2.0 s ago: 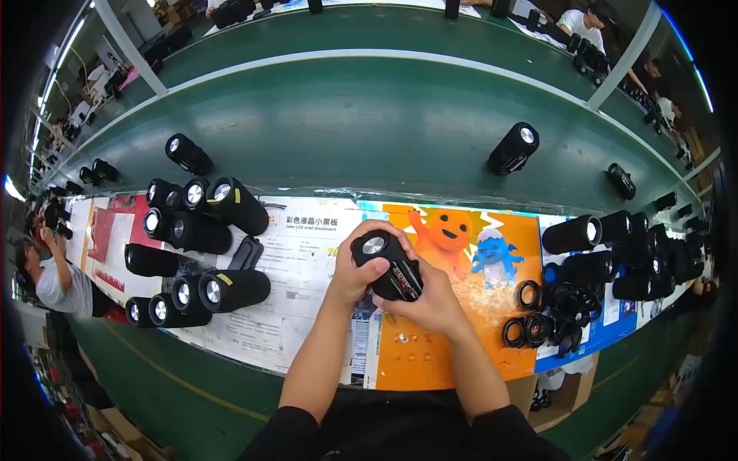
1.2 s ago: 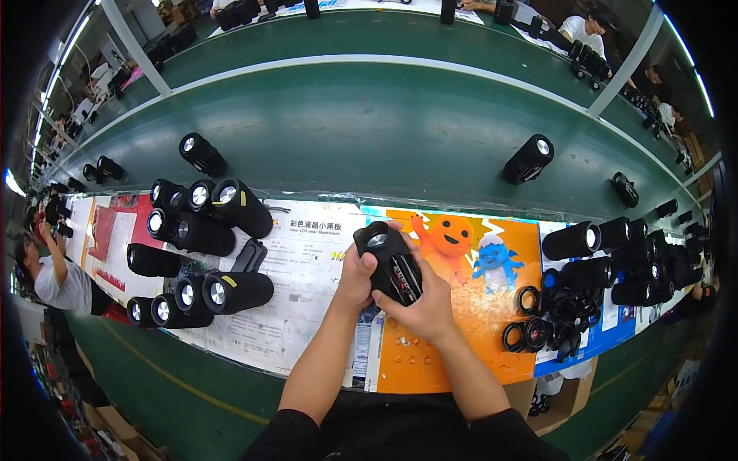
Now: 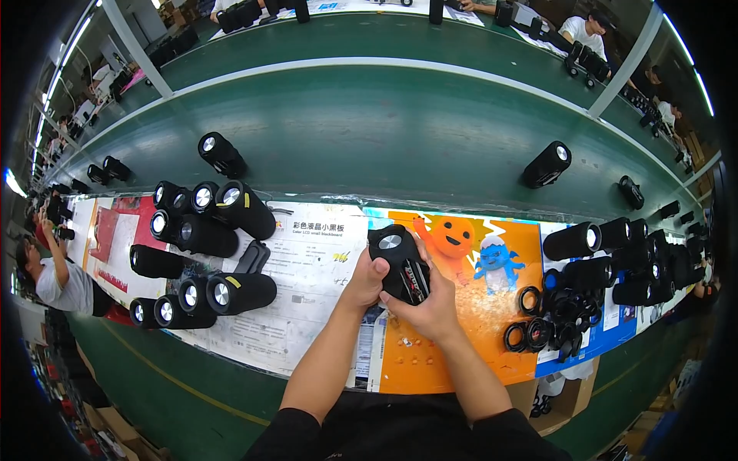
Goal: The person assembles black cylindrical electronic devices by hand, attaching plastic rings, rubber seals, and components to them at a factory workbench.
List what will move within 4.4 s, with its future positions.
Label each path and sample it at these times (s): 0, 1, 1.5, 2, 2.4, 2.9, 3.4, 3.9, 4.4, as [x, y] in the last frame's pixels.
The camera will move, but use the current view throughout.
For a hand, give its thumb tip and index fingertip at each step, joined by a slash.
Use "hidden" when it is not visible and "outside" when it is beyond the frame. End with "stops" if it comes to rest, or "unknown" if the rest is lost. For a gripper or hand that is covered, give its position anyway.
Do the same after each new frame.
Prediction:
black cylindrical speaker: [399, 264] [429, 298] [414, 290] [413, 289] [413, 294] [412, 296] [430, 306] [436, 309] [433, 312]
black plastic ring: [529, 301] [533, 304] [482, 278] [473, 291] [475, 297] [475, 297] [478, 291] [474, 259] [444, 270]
left hand: [381, 263]/[412, 237] [389, 270]/[422, 242] [385, 231]/[426, 241] [399, 244]/[426, 237] [384, 270]/[424, 242] [392, 272]/[424, 248] [414, 287]/[437, 255] [414, 277]/[450, 257] [423, 277]/[454, 253]
right hand: [384, 296]/[406, 255] [529, 290]/[530, 279] [499, 276]/[497, 267] [477, 309]/[477, 290] [387, 315]/[427, 266] [395, 326]/[420, 283] [473, 300]/[482, 292] [486, 265]/[484, 260] [461, 285]/[461, 277]

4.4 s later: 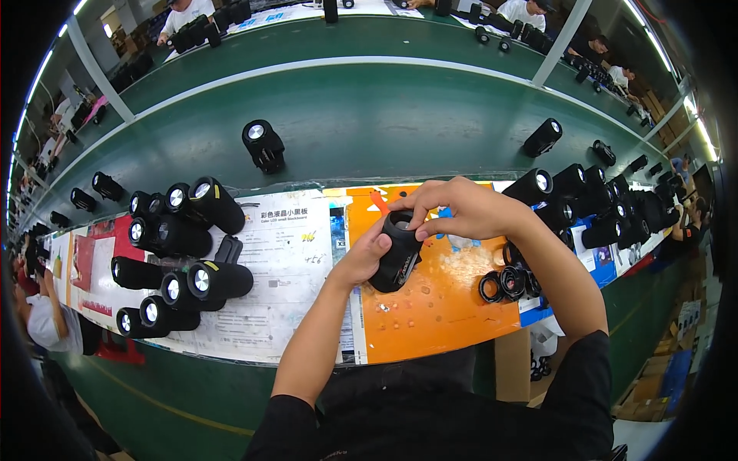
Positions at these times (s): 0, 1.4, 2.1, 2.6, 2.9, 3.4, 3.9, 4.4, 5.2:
black cylindrical speaker: [395, 251] [393, 280] [364, 251] [404, 123] [413, 118] stops
black cylindrical speaker: [263, 146] [263, 146] [263, 146] [263, 146] [263, 146] [313, 183] [337, 202] [335, 204] [341, 203]
black plastic ring: [401, 220] [393, 280] [343, 226] [419, 111] [427, 107] stops
left hand: [385, 234]/[413, 216] [399, 307]/[410, 269] [313, 233]/[363, 209] [347, 211]/[348, 202] [341, 214]/[343, 207] [309, 215]/[293, 182] [337, 237]/[346, 206] [324, 235]/[334, 206] [310, 210]/[310, 209]
right hand: [422, 237]/[421, 231] [470, 227]/[489, 250] [415, 259]/[403, 246] [415, 122]/[418, 101] [341, 174]/[363, 135] [357, 241]/[357, 206] [356, 285]/[355, 243] [352, 286]/[352, 251] [369, 271]/[373, 226]

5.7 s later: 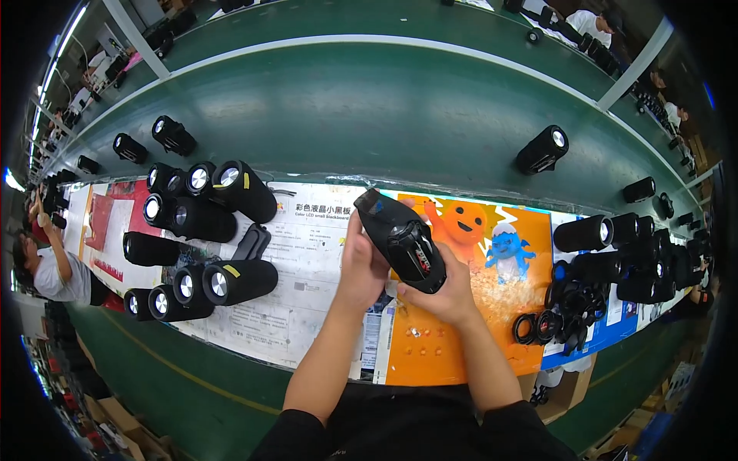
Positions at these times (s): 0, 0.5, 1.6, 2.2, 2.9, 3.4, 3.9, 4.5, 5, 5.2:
black cylindrical speaker: [402, 242] [411, 245] [415, 251] [416, 253] [420, 254] [416, 262] [415, 263] [416, 270] [424, 268] [424, 270]
left hand: [343, 232]/[381, 195] [425, 265]/[413, 219] [383, 256]/[398, 205] [413, 261]/[402, 215] [414, 267]/[410, 224] [379, 265]/[407, 230] [389, 262]/[408, 229] [389, 265]/[415, 229] [398, 269]/[419, 226] [394, 265]/[420, 223]
right hand: [398, 289]/[414, 247] [392, 295]/[405, 255] [386, 301]/[397, 268] [384, 295]/[398, 261] [386, 297]/[405, 240] [388, 303]/[401, 265] [389, 302]/[401, 264] [389, 299]/[402, 261] stops

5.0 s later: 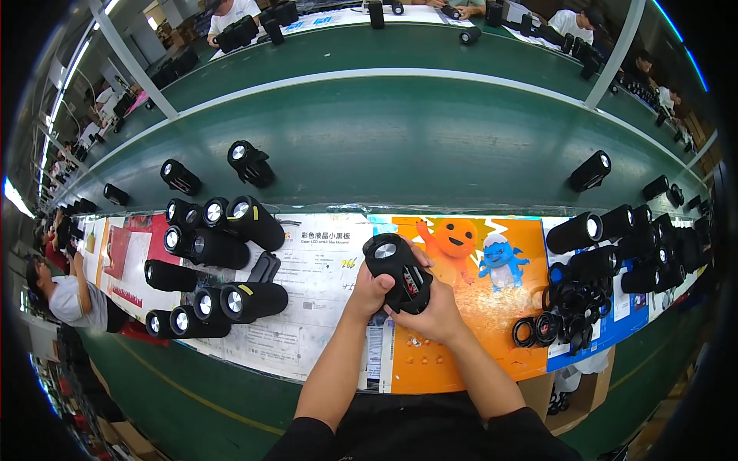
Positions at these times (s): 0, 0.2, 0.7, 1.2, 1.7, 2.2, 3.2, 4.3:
black cylindrical speaker: [398, 272] [398, 273] [398, 271] [390, 270] [394, 270] [396, 270] [418, 287] [432, 284]
black plastic ring: [524, 332] [524, 332] [524, 332] [524, 332] [524, 332] [524, 332] [526, 330] [491, 294]
left hand: [388, 280]/[411, 243] [385, 277]/[412, 241] [397, 275]/[407, 239] [380, 268]/[395, 239] [372, 266]/[402, 237] [389, 272]/[403, 237] [423, 296]/[428, 244] [420, 262]/[439, 247]
right hand: [388, 309]/[399, 281] [389, 309]/[400, 280] [391, 309]/[400, 274] [386, 305]/[403, 262] [389, 307]/[400, 265] [390, 308]/[406, 257] [533, 329]/[536, 319] [498, 306]/[499, 298]

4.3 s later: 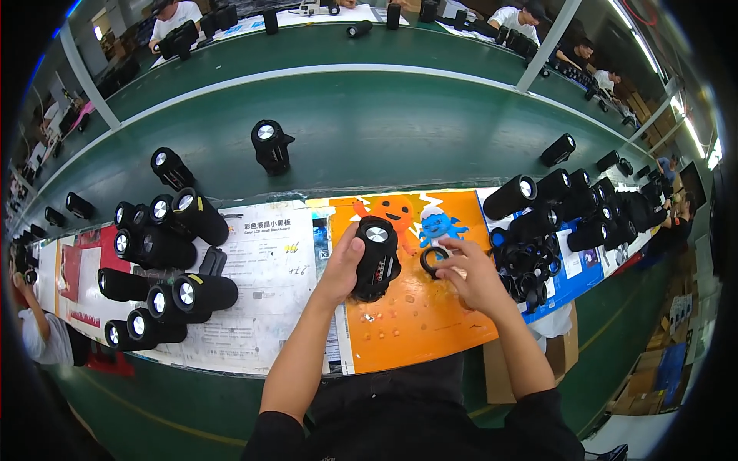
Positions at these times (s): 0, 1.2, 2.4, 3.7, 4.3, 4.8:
black cylindrical speaker: [375, 257] [377, 262] [369, 261] [374, 297] [379, 303] [371, 260]
black plastic ring: [435, 262] [384, 236] [361, 232] [375, 298] [380, 306] [369, 237]
left hand: [359, 234]/[376, 223] [367, 243]/[386, 225] [349, 227]/[368, 218] [376, 303]/[382, 268] [378, 297]/[381, 267] [345, 241]/[360, 225]
right hand: [444, 272]/[443, 264] [405, 253]/[401, 244] [367, 241]/[369, 234] [393, 315]/[378, 277] [375, 240]/[395, 264] [366, 300]/[380, 244]

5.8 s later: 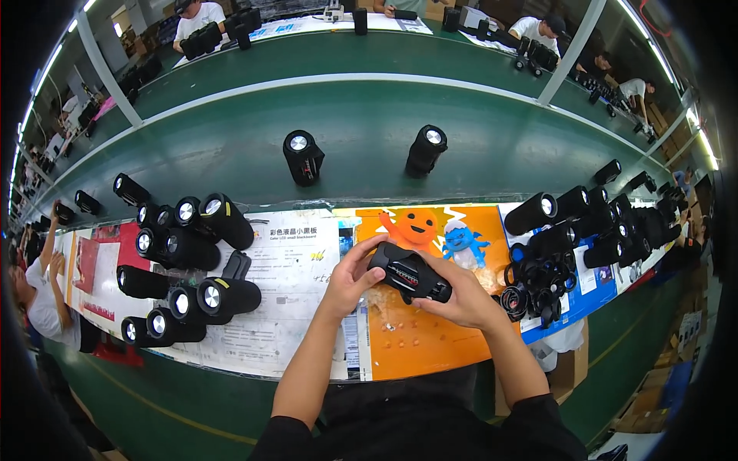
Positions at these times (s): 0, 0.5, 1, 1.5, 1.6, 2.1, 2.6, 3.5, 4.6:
black cylindrical speaker: [409, 273] [378, 149] [403, 144] stops
black cylindrical speaker: [427, 150] [427, 150] [445, 154] [396, 229] [387, 230] [380, 242] [378, 243] [380, 247] [390, 241]
black plastic ring: [379, 259] [377, 130] [407, 129] stops
left hand: [384, 270]/[383, 235] [372, 248]/[372, 228] [377, 253]/[378, 236] [369, 234]/[372, 210] [366, 234]/[366, 205] [360, 237]/[365, 217] [343, 252]/[370, 215] [380, 264]/[382, 226] [345, 250]/[336, 247]
right hand: [417, 306]/[419, 250] [396, 156]/[364, 138] [444, 179]/[451, 142] [379, 283]/[396, 226] [363, 284]/[381, 239] [369, 295]/[377, 263] [371, 301]/[375, 271] [371, 302]/[375, 275] [398, 303]/[392, 274]

